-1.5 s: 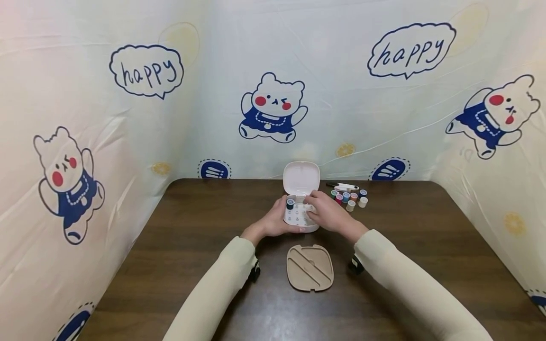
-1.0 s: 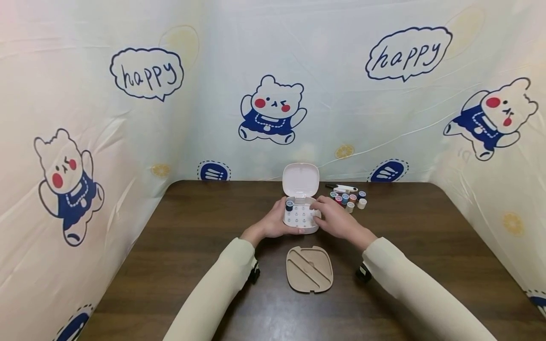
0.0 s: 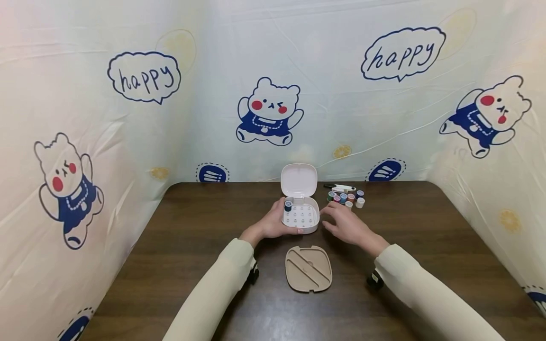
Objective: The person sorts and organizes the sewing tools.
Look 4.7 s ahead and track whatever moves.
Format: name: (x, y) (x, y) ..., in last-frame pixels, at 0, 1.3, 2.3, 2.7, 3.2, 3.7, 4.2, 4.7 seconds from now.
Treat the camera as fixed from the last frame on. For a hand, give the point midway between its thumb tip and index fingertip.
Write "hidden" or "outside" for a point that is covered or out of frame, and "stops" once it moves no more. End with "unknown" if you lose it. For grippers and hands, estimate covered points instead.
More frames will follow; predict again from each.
beige thread spool: (348, 206) (348, 206) (348, 206) (348, 206) (348, 206) (344, 207) (338, 208) (331, 208)
right hand: (313, 220) (333, 220) (344, 210) (344, 203) (341, 202) (339, 203) (333, 205) (326, 203)

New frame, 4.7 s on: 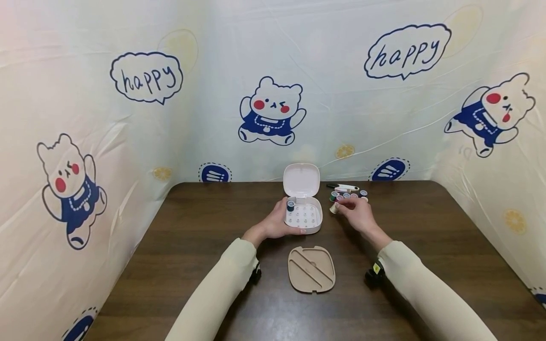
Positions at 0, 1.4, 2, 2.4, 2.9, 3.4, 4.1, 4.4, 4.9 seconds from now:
beige thread spool: (334, 208) (322, 204) (311, 203) (307, 204) (303, 205) (301, 205) stops
right hand: (329, 204) (317, 201) (306, 201) (302, 201) (297, 201) (293, 202) (290, 205) stops

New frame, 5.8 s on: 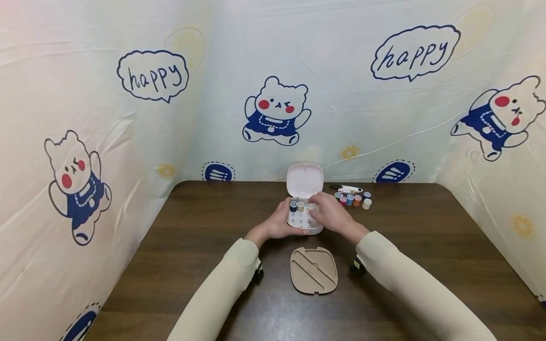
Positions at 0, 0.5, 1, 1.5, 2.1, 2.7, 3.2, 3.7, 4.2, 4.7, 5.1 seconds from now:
pink thread spool: (343, 201) (343, 201) (343, 201) (343, 201) (343, 201) (342, 202) (340, 202) (337, 202) (333, 205) (329, 207) (327, 204)
right hand: (302, 207) (309, 209) (316, 212) (324, 213) (337, 207) (336, 203) (332, 204) (328, 203) (325, 203) (323, 202) (322, 199)

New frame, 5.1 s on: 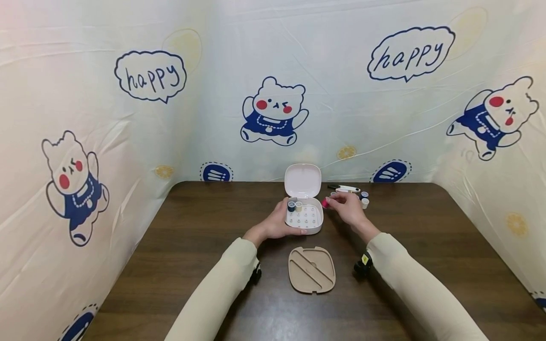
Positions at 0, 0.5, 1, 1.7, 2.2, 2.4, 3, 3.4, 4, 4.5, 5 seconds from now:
pink thread spool: (325, 204) (322, 202) (316, 202) (308, 204) stops
right hand: (320, 199) (317, 198) (311, 198) (302, 201) (298, 205) (297, 206) (297, 206) (297, 208) (300, 206) (307, 207) (313, 209)

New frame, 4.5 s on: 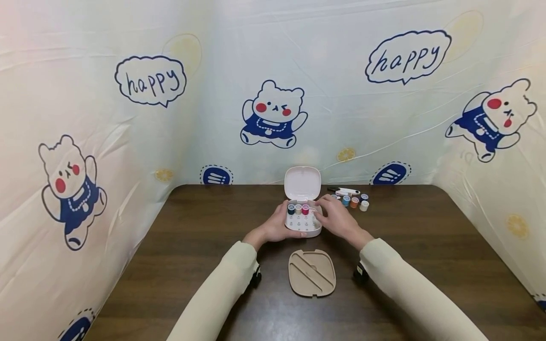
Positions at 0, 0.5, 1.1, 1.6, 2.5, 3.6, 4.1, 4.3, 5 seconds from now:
white thread spool: (363, 206) (363, 206) (363, 206) (363, 206) (364, 205) (361, 206) (353, 207) (350, 206) (337, 207)
right hand: (306, 210) (313, 211) (326, 213) (341, 215) (360, 204) (356, 203) (349, 204) (346, 203) (332, 203)

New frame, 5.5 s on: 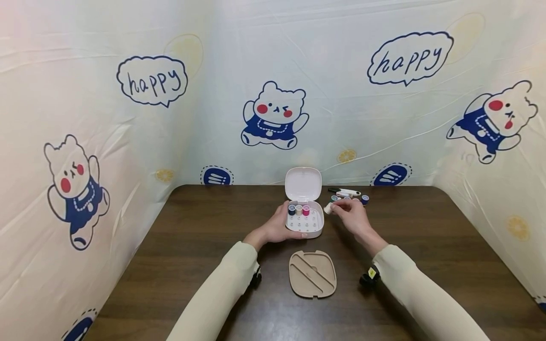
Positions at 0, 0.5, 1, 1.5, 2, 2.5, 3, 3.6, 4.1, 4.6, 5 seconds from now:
white thread spool: (328, 208) (319, 208) (315, 207) stops
right hand: (324, 205) (316, 204) (310, 203) (308, 204) (306, 207) (305, 210) (305, 209) (309, 212) (313, 213) (318, 215) (324, 216)

